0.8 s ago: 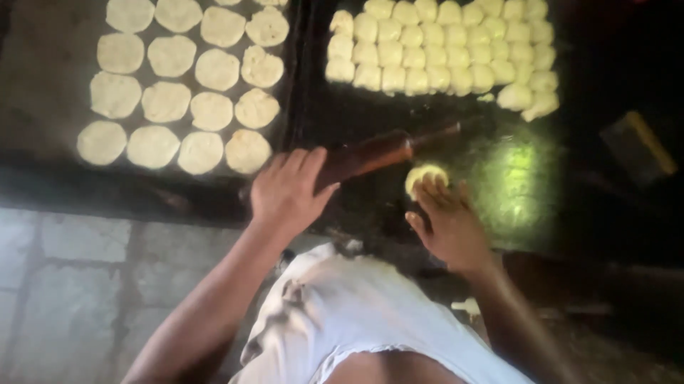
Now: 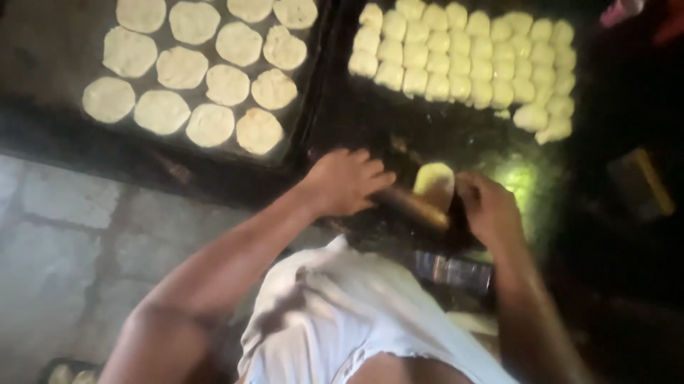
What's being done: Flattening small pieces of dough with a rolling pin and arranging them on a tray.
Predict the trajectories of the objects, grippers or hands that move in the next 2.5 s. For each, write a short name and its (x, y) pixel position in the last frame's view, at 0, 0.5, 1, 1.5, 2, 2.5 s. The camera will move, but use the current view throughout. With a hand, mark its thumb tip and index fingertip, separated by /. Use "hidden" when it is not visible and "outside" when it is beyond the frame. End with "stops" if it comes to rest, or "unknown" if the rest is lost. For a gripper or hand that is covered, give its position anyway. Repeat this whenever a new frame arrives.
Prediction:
wooden rolling pin: (404, 203) (207, 258) (52, 306) (48, 300) (84, 270) (194, 218)
small piece of dough: (434, 186) (347, 255) outside outside outside outside
small piece of dough: (530, 117) (530, 117) (530, 117) (530, 117) (530, 117) (486, 147)
left hand: (370, 209)/(391, 177) (130, 296)/(100, 257) (43, 343)/(4, 318) (36, 334)/(2, 308) (58, 306)/(19, 275) (156, 249)/(133, 212)
right hand: (467, 188)/(465, 179) (345, 233)/(343, 226) outside outside (200, 161)/(192, 154) (467, 168)/(468, 149)

